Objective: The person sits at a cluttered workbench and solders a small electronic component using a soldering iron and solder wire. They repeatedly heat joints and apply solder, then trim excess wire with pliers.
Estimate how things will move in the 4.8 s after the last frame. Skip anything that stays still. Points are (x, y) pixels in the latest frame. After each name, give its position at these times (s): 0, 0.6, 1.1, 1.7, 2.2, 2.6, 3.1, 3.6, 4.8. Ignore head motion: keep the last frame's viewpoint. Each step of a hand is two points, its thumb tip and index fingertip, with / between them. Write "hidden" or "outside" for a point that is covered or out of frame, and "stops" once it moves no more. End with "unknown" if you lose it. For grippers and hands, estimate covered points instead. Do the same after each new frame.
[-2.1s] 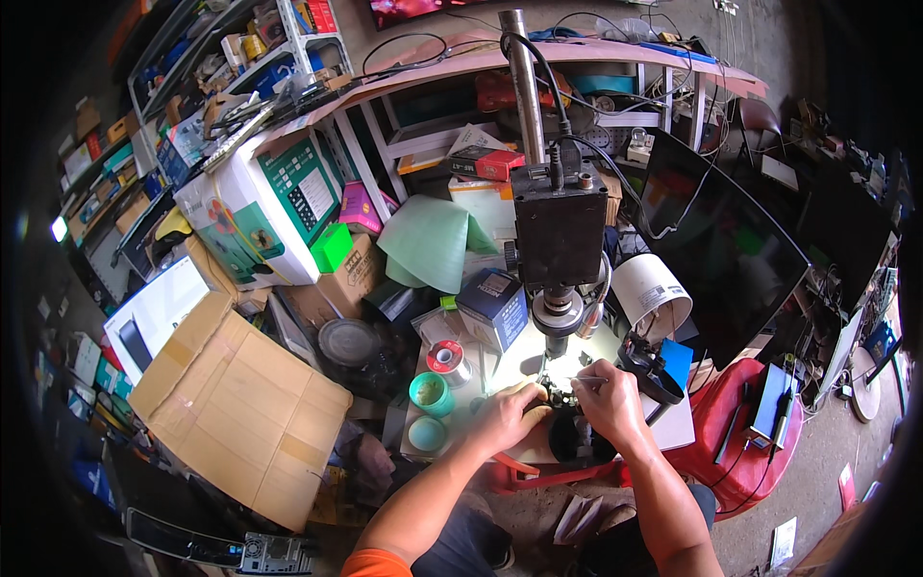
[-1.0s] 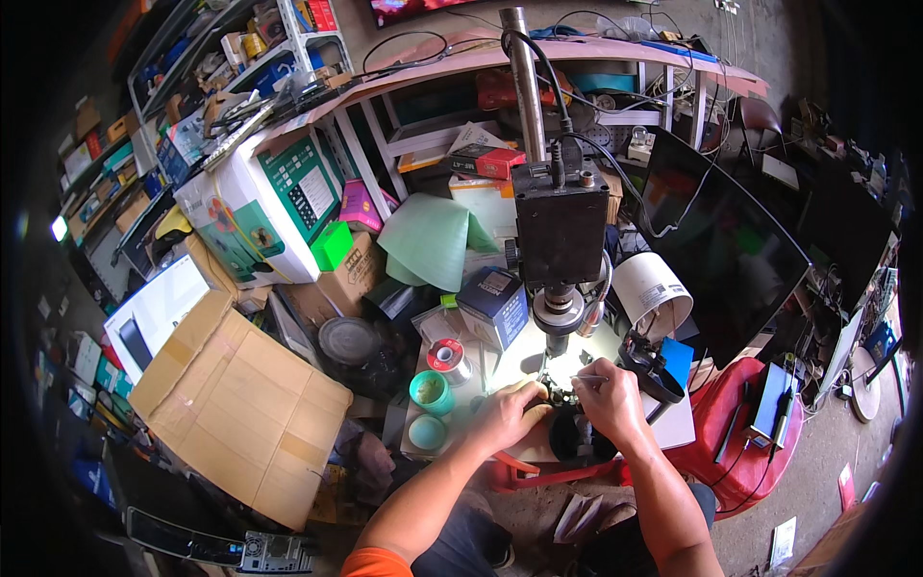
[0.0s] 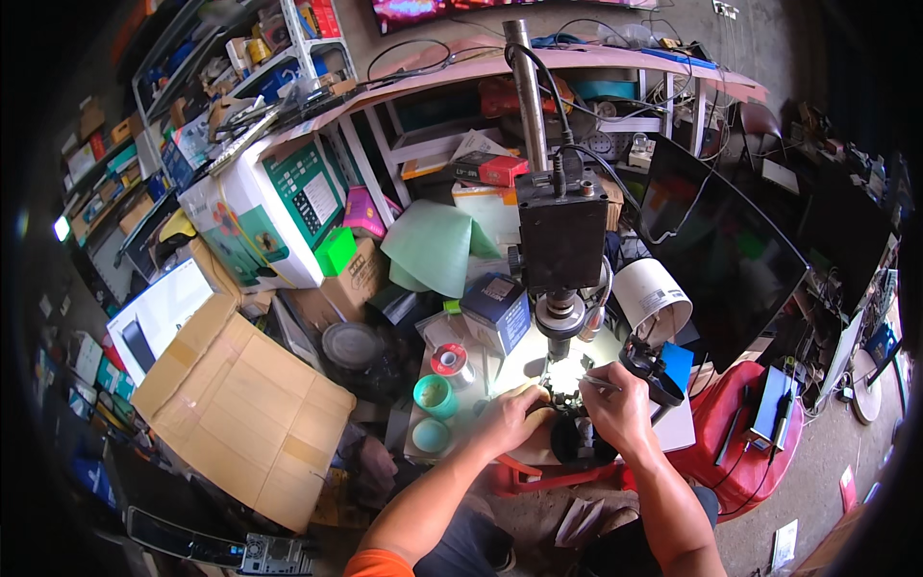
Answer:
left hand: (550, 412)/(543, 399) (550, 410)/(544, 397) (547, 407)/(541, 390) (546, 407)/(541, 386) (536, 401)/(532, 371) (535, 399)/(528, 368) (536, 399)/(530, 369) (535, 399)/(528, 371) (512, 398)/(511, 370)

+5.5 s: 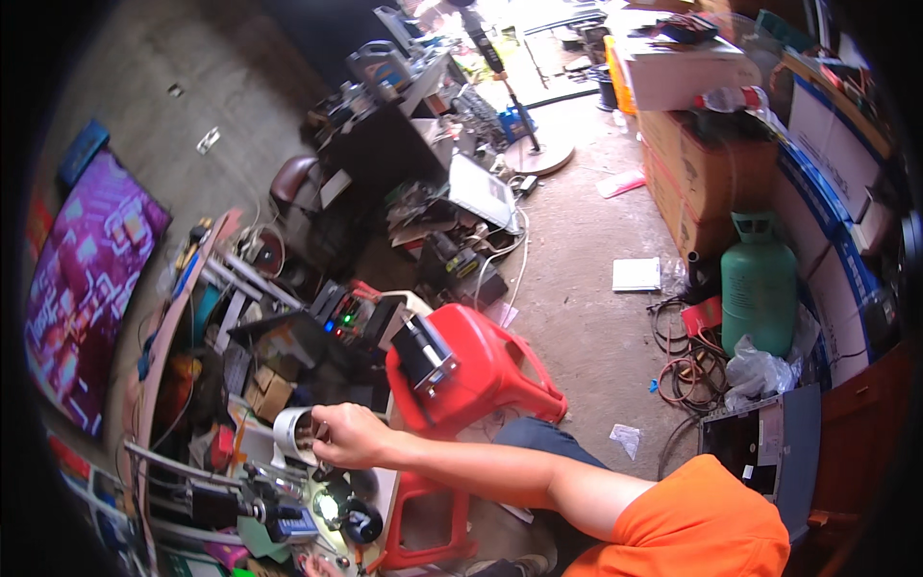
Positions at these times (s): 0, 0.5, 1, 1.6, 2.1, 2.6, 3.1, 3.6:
metal tweezers: hidden (317, 373) (343, 344) (371, 314) (427, 309) (431, 300) (466, 305) (459, 325)
left hand: (321, 555)/(310, 553) (296, 538)/(288, 535) (289, 537)/(281, 535) (304, 440)/(295, 439) (347, 475)/(343, 474) (421, 570)/(418, 573) outside (456, 576)/outside
right hand: (319, 440)/(323, 427) (344, 405)/(348, 394) (316, 429)/(318, 413) (385, 357)/(384, 352) (423, 347)/(425, 345) (452, 305)/(449, 299) (468, 306)/(477, 303) (464, 338)/(476, 332)

